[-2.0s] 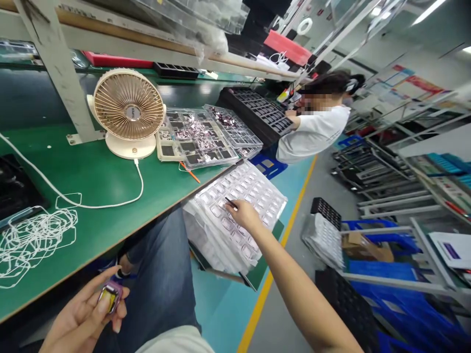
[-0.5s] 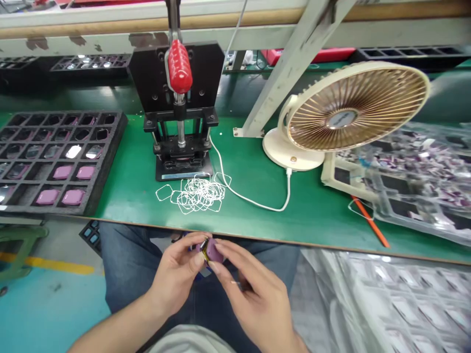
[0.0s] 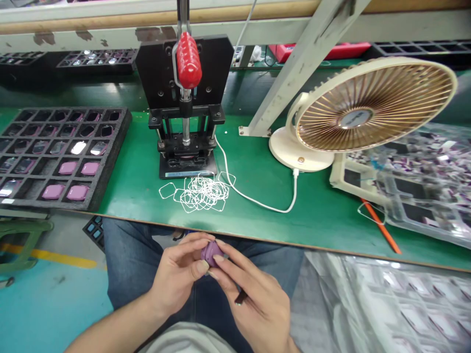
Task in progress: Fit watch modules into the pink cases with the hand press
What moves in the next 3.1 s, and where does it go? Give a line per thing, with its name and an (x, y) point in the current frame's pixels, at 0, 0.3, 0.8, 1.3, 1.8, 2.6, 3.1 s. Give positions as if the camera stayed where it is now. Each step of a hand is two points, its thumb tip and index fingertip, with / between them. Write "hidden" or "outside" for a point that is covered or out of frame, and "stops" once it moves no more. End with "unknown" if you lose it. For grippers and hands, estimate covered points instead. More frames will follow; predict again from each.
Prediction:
black tweezers: (241, 297) (231, 306) (221, 302) hidden hidden (275, 82) hidden
purple watch body with module: (210, 255) (209, 257) (204, 255) (201, 258) (205, 256) (179, 171) (176, 171)
pink watch back cover: (213, 253) (211, 256) (206, 254) (201, 256) (206, 254) (178, 169) (176, 170)
left hand: (207, 266)/(202, 241) (210, 272)/(204, 240) (206, 267)/(199, 240) (196, 252)/(197, 241) (204, 259)/(202, 234) (180, 173)/(184, 169) (173, 173)/(177, 169)
right hand: (217, 266)/(213, 258) (219, 272)/(210, 261) (220, 273)/(204, 257) (205, 266)/(204, 255) (209, 255)/(215, 274) (202, 87)/(206, 61) outside

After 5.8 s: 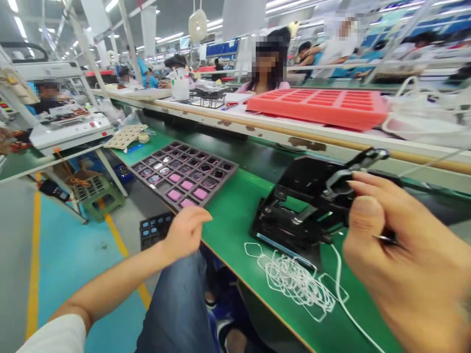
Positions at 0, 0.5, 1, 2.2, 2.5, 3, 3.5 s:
black tweezers: (386, 238) (429, 352) outside outside outside (376, 349) outside
purple watch body with module: hidden (156, 179) hidden (257, 296) (262, 301) (259, 290) (261, 280)
left hand: (198, 217)/(210, 219) (164, 177)/(158, 178) unknown

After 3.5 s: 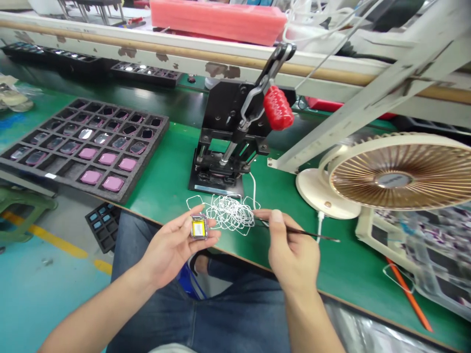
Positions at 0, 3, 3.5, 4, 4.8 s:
black tweezers: (296, 230) hidden (338, 247) outside outside
purple watch body with module: (199, 227) hidden (191, 260) (218, 253) (224, 264)

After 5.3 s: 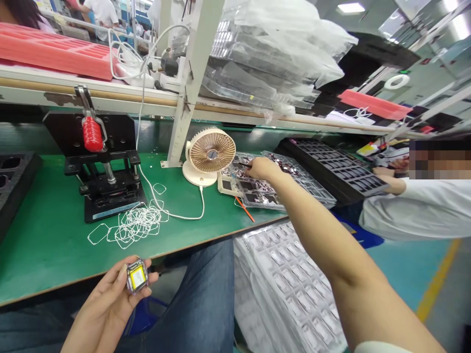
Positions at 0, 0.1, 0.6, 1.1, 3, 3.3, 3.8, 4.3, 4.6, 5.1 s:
black tweezers: (247, 165) (247, 165) (257, 163) (194, 240) (291, 260) (287, 255) (225, 291) (183, 289) (185, 298) (174, 312)
purple watch body with module: (137, 277) (136, 276) (137, 278) (127, 250) (166, 288) (184, 287) (181, 269) (149, 271) stops
pink watch back cover: hidden hidden hidden hidden hidden hidden (199, 264) (155, 271) (153, 272) (150, 272)
left hand: (133, 266)/(136, 256) (133, 266)/(136, 257) (131, 267)/(135, 259) (117, 248)/(120, 239) (169, 285)/(164, 268) (183, 279)/(179, 266) (179, 274)/(176, 255) (153, 282)/(147, 256) (151, 287)/(146, 259) (151, 288)/(142, 260)
right hand: (242, 171)/(251, 169) (242, 170)/(251, 169) (248, 167)/(255, 169) (176, 245)/(176, 246) (277, 253)/(279, 265) (276, 257)/(283, 259) (211, 270)/(211, 267) (163, 280)/(159, 273) (165, 280)/(158, 276) (171, 284)/(151, 279)

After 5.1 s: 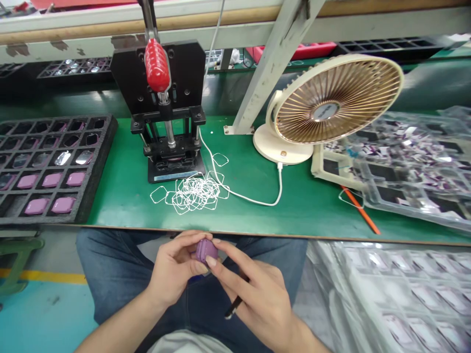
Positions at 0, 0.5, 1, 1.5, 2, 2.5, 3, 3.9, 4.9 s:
black tweezers: (234, 307) hidden hidden hidden hidden hidden hidden hidden (245, 163)
red-handled press lever: (157, 66) (157, 66) (157, 66) (160, 82) outside outside hidden hidden (150, 70)
purple watch body with module: hidden hidden hidden hidden (161, 155) (181, 160) (18, 210) outside outside
pink watch back cover: hidden hidden hidden hidden (161, 154) (181, 159) (18, 210) outside outside
purple watch body with module: (205, 253) (202, 257) (203, 246) (173, 176) (143, 175) (165, 161) (178, 157) hidden hidden
pink watch back cover: (207, 252) (203, 255) (202, 243) (173, 174) (143, 174) (165, 160) (178, 157) hidden hidden
left hand: (208, 270)/(200, 237) (196, 251)/(197, 236) (196, 262)/(203, 242) (174, 175)/(179, 173) (143, 177)/(147, 170) (162, 169)/(169, 163) (171, 162)/(174, 164) (183, 172)/(183, 156) (7, 191)/(21, 185)
right hand: (230, 272)/(208, 260) (206, 264)/(208, 256) (204, 249)/(212, 267) (150, 83)/(135, 54) (173, 154)/(170, 152) (183, 163)/(174, 151) (3, 211)/(22, 197) unknown

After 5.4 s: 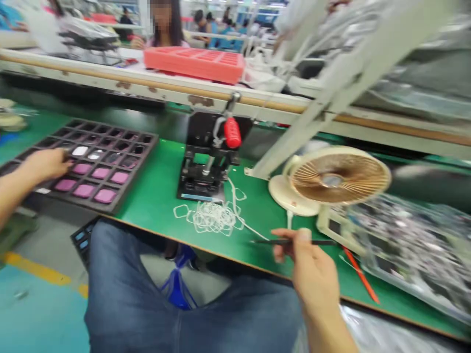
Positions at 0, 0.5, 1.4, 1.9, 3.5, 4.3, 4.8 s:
black tweezers: (293, 242) (295, 262) (224, 275) (232, 284) (407, 225) (359, 267) (236, 262)
purple watch body with module: (68, 157) (103, 182) (191, 246) (196, 243) (203, 256) (218, 243) (205, 237)
small purple watch component: hidden hidden hidden hidden hidden (312, 251) (205, 257)
right hand: (300, 230)/(272, 237) (267, 251)/(265, 246) (204, 262)/(199, 256) (207, 261)/(204, 255) (387, 225)/(406, 231) (327, 251)/(319, 249) (209, 257)/(212, 257)

